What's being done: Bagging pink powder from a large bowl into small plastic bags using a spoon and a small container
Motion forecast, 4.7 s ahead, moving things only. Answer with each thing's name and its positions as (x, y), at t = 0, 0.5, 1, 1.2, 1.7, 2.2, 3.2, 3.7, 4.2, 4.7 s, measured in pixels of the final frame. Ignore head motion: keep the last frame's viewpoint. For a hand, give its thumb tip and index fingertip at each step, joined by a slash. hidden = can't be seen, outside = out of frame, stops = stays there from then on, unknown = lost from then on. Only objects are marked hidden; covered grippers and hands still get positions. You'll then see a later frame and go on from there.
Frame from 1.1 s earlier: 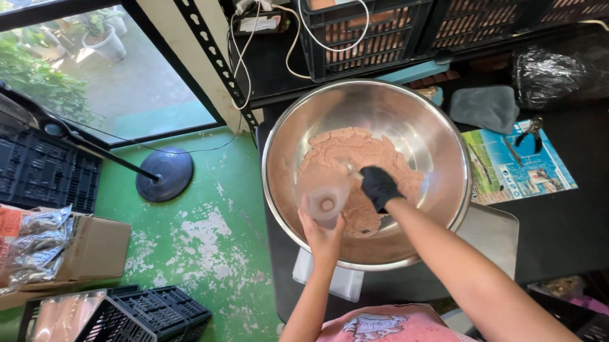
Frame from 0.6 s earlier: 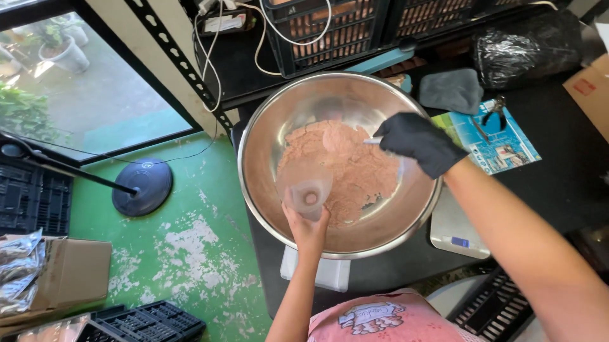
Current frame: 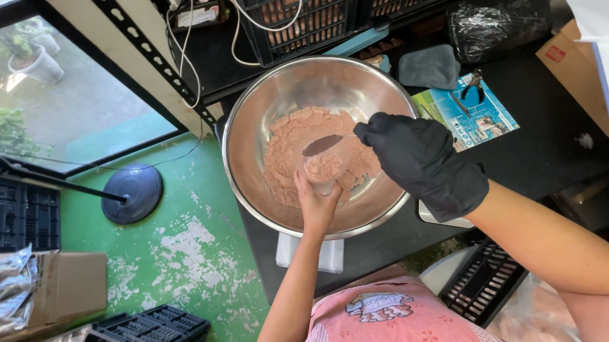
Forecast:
metal spoon: (337, 141) (469, 117) (543, 171) (518, 158) (347, 150) (328, 161) (534, 161) (533, 156) (450, 147) (407, 152)
clear plastic funnel: (324, 161) (416, 139) (471, 166) (469, 166) (501, 159) (501, 159) (493, 145) (501, 143) (409, 144) (316, 170)
small clear plastic bag: (324, 187) (407, 165) (466, 178) stops
left hand: (337, 187)/(307, 161) (422, 167)/(418, 135) (481, 186)/(468, 152) (471, 192)/(452, 140) (293, 186)/(289, 195) (299, 189)/(296, 194) (480, 166)/(475, 160) (487, 165)/(480, 159) (406, 166)/(397, 162) (353, 178)/(349, 168)
right hand: (358, 156)/(355, 144) (548, 146)/(522, 114) (573, 205)/(584, 202) (539, 203)/(553, 202) (355, 153)/(357, 150) (347, 170)/(343, 165) (575, 182)/(580, 196) (584, 186)/(580, 184) (518, 183)/(511, 169) (427, 181)/(419, 159)

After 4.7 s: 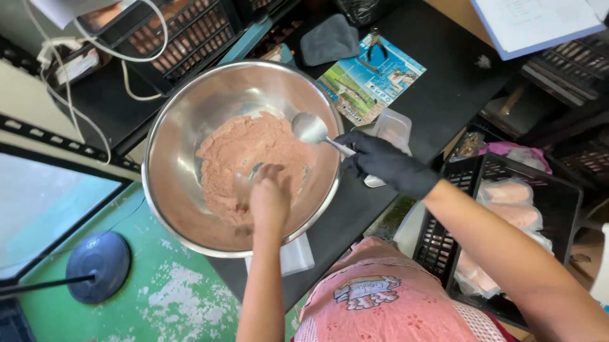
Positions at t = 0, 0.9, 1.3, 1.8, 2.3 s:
metal spoon: (324, 138) (447, 134) (435, 128) (425, 139) (447, 158)
small clear plastic bag: (391, 132) (388, 142) (399, 145) (404, 148) (413, 148)
left hand: (290, 179)/(282, 170) (382, 130)/(382, 130) (392, 137)/(393, 138) (397, 141)/(396, 142) (403, 142)/(397, 141)
right hand: (352, 159)/(338, 140) (455, 127)/(453, 131) (428, 121)/(425, 138) (413, 130)/(412, 147) (472, 157)/(462, 162)

